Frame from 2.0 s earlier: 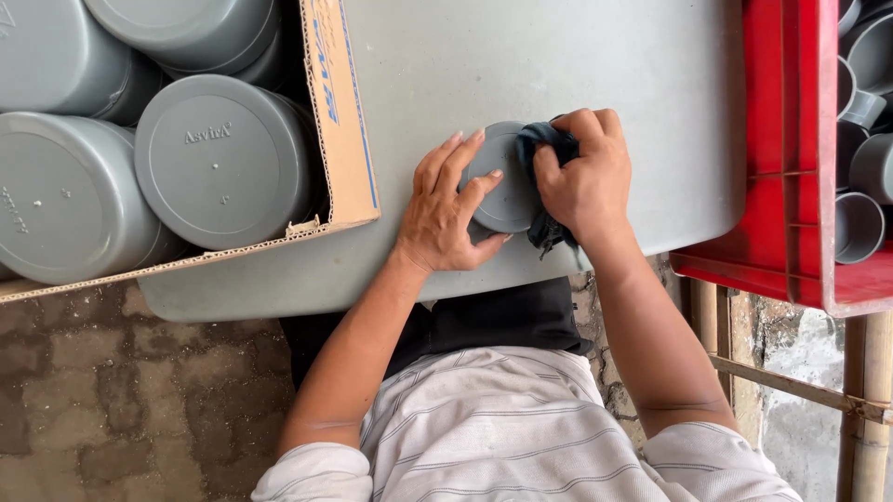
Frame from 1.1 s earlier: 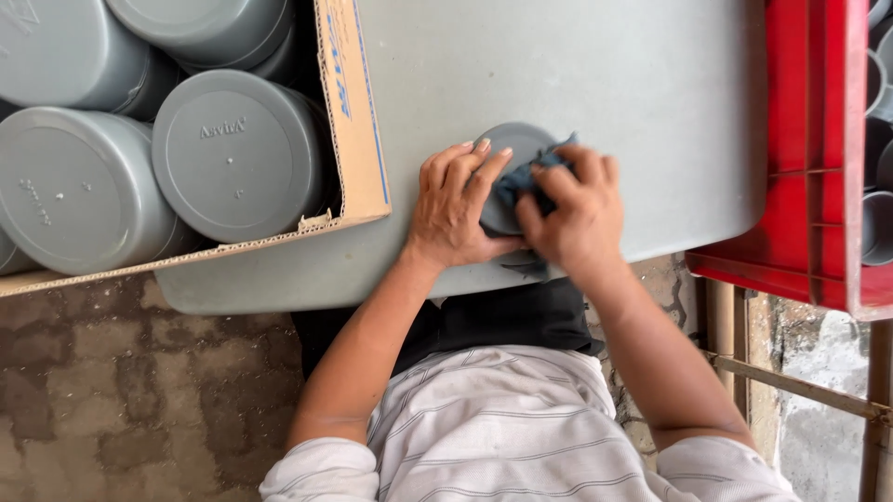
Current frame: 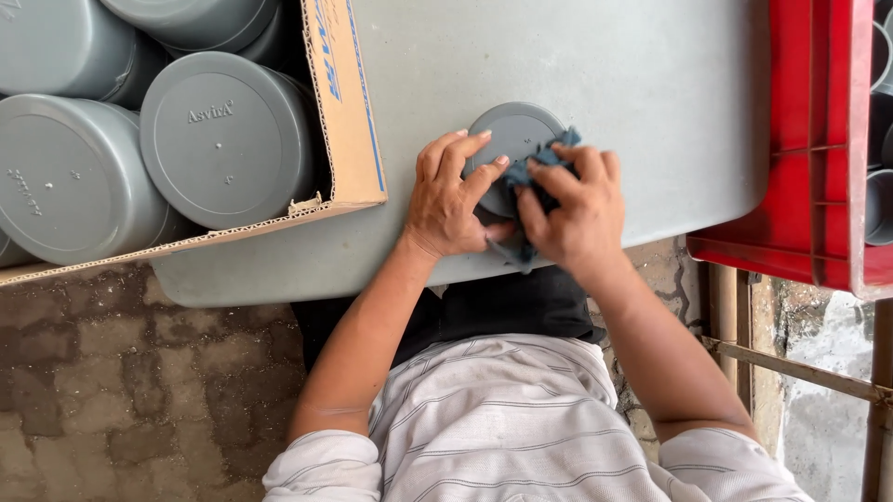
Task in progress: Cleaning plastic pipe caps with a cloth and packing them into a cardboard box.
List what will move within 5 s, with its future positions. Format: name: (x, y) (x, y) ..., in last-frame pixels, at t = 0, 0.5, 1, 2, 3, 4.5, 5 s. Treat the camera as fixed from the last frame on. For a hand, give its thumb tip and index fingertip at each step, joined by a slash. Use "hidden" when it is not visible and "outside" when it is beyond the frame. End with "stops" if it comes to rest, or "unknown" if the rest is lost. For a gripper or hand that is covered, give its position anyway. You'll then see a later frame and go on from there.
small grey plastic pipe cap: (516, 159) (511, 165) (511, 165) (516, 172) (508, 181) stops
dark blue cloth: (537, 173) (535, 173) (537, 169) (564, 176) (565, 189) (575, 194) (567, 196)
left hand: (511, 204)/(504, 162) (522, 208)/(508, 146) (486, 197)/(504, 151) (507, 226)/(510, 146) (523, 225)/(484, 134) (512, 217)/(490, 143) (516, 216)/(488, 124)
right hand: (526, 188)/(529, 170) (517, 193)/(522, 168) (516, 184)/(524, 155) (560, 160)/(581, 122) (583, 176)/(568, 147) (591, 189)/(571, 157) (582, 198)/(561, 163)

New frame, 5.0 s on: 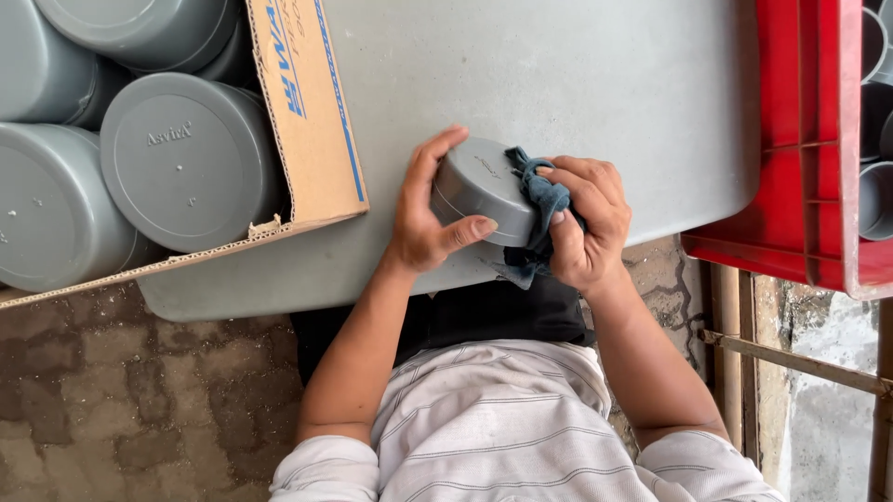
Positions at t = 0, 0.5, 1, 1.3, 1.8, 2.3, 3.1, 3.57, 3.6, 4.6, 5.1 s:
left hand: (492, 227)/(462, 133) (494, 227)/(462, 145) (491, 218)/(467, 154) (500, 232)/(469, 167) (499, 222)/(477, 159) (496, 236)/(464, 160) (500, 223)/(487, 181) (486, 227)/(458, 147) (489, 226)/(460, 148) (486, 210)/(482, 147) (512, 220)/(520, 150)
right hand: (557, 208)/(536, 172) (562, 212)/(551, 163) (542, 227)/(535, 181) (537, 229)/(528, 185) (552, 212)/(540, 177) (553, 211)/(533, 179) (544, 219)/(530, 182) (555, 198)/(533, 171) (557, 198)/(535, 171) (563, 192)/(541, 168) (564, 174)/(552, 143)

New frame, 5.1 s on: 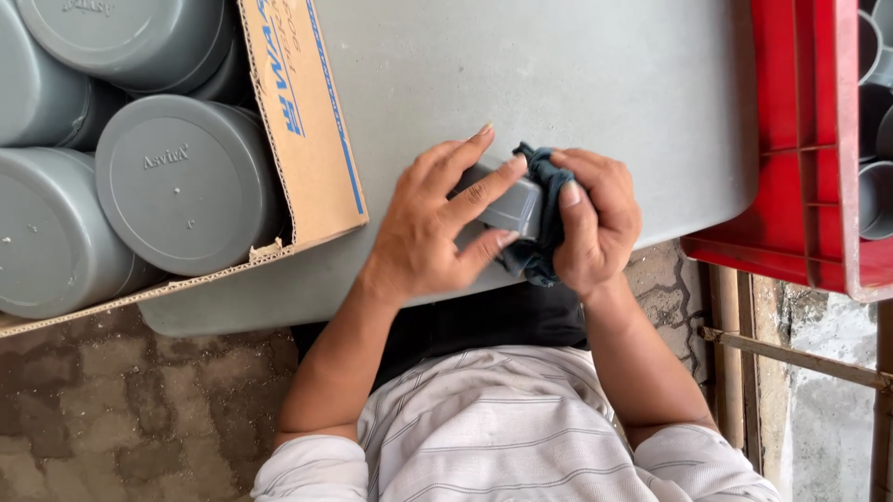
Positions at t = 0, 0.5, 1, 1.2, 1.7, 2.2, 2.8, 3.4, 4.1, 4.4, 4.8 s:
small grey plastic pipe cap: (502, 199) (483, 203) (482, 202) (484, 201) (494, 212) (493, 217) (505, 213) (504, 213) (500, 220) (490, 213) (482, 222)
dark blue cloth: (546, 204) (536, 195) (529, 178) (514, 183) (516, 210) (512, 207) (510, 195) (510, 199) (516, 198) (526, 208) (518, 210)
left hand: (515, 234)/(523, 164) (463, 156)/(464, 146) (483, 151)/(482, 149) (482, 150)/(478, 151) (487, 157)/(487, 163) (476, 172)/(481, 163) (488, 190)/(493, 165) (483, 173)/(484, 170) (474, 195)/(465, 181) (456, 180)/(470, 161) (459, 180)/(469, 169)
right hand: (568, 187)/(555, 156) (530, 180)/(538, 159) (516, 191)/(510, 187) (507, 201)/(508, 170) (507, 180)/(510, 150) (506, 188)/(514, 169) (514, 183)/(514, 176) (516, 205)/(504, 153) (505, 193)/(504, 157) (507, 183)/(525, 174) (476, 185)/(493, 187)

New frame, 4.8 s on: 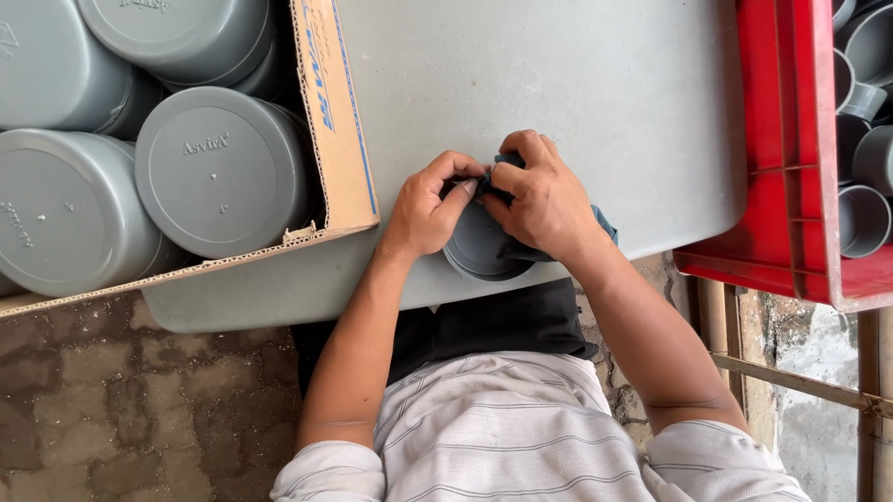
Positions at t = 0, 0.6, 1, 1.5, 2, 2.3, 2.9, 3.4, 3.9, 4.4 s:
dark blue cloth: (526, 215) (521, 215) (522, 217) (519, 215) (524, 221) (510, 214) (511, 206) (503, 199) (504, 200) (510, 207)
right hand: (486, 190)/(503, 192) (491, 196)/(505, 190) (489, 192)/(504, 195) (493, 197)/(507, 193) (499, 206)/(516, 189) (486, 205)/(500, 147) (493, 198)/(517, 122) (488, 196)/(500, 124) (486, 200)/(497, 134) (495, 201)/(506, 132)

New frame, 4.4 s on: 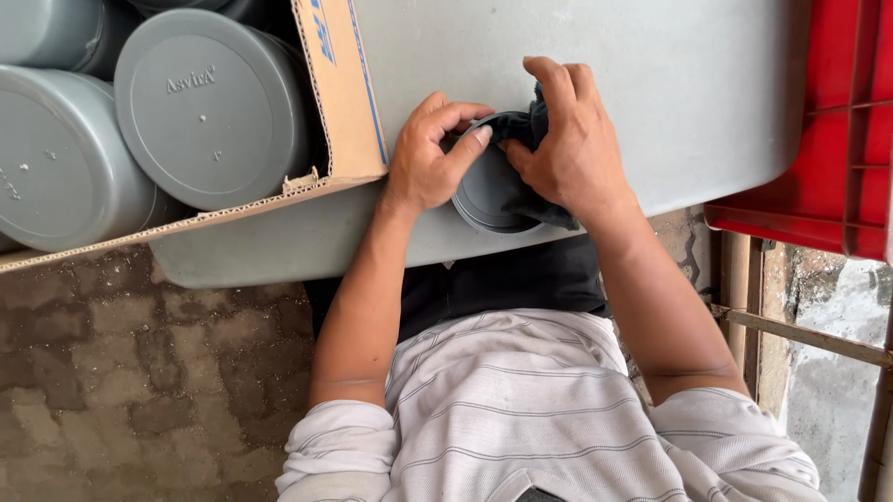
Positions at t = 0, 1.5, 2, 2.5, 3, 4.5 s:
small grey plastic pipe cap: (502, 173) (506, 164) (503, 161) (503, 164) (502, 152) (509, 143)
dark blue cloth: (530, 156) (532, 155) (528, 151) (522, 150) (518, 129) (507, 134)
left hand: (484, 132)/(492, 114) (465, 120)/(479, 106) (466, 118)/(470, 107) (470, 117)/(481, 104) (469, 115)/(476, 98) (460, 117)/(475, 103)
right hand: (514, 149)/(528, 68) (523, 146)/(547, 90) (518, 142)/(544, 80) (515, 144)/(527, 67) (500, 146)/(513, 124) (452, 238)/(483, 154)

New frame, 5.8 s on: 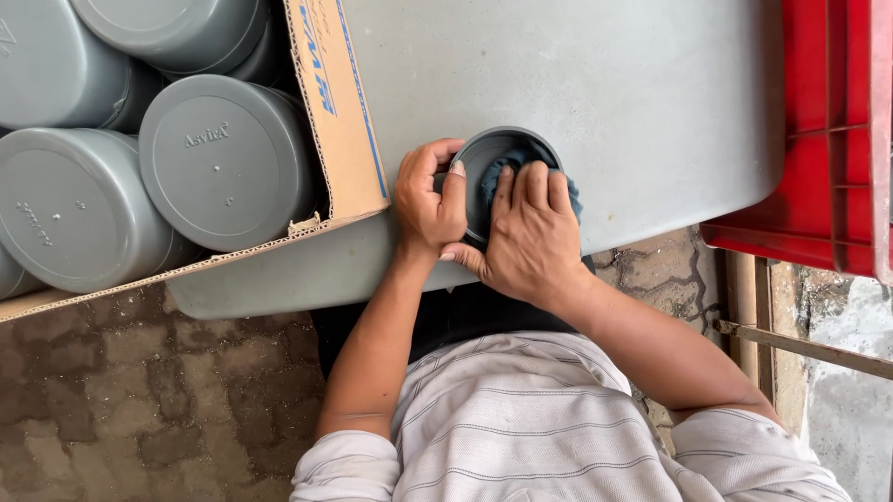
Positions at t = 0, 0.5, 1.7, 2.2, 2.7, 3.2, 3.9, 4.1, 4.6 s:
small grey plastic pipe cap: (505, 187) (499, 212) (508, 198) (500, 207) (504, 202) (501, 205) (501, 206) (490, 214) (500, 205)
dark blue cloth: (522, 185) (527, 207) (532, 205) (532, 204) (529, 203) (527, 202) (517, 201) (506, 213) (515, 207)
left hand: (458, 162)/(464, 146) (473, 168)/(487, 150) (458, 163)/(472, 134) (482, 152)/(507, 136) (456, 164)/(478, 148) (474, 152)/(495, 134) (476, 165)/(479, 149) (474, 156)/(496, 144) (452, 164)/(466, 151)
right hand: (442, 259)/(509, 175) (447, 282)/(478, 192) (443, 272)/(517, 193) (454, 311)/(464, 217) (456, 283)/(520, 219) (446, 297)/(472, 197) (453, 298)/(476, 199) (444, 301)/(459, 217) (454, 265)/(511, 200)

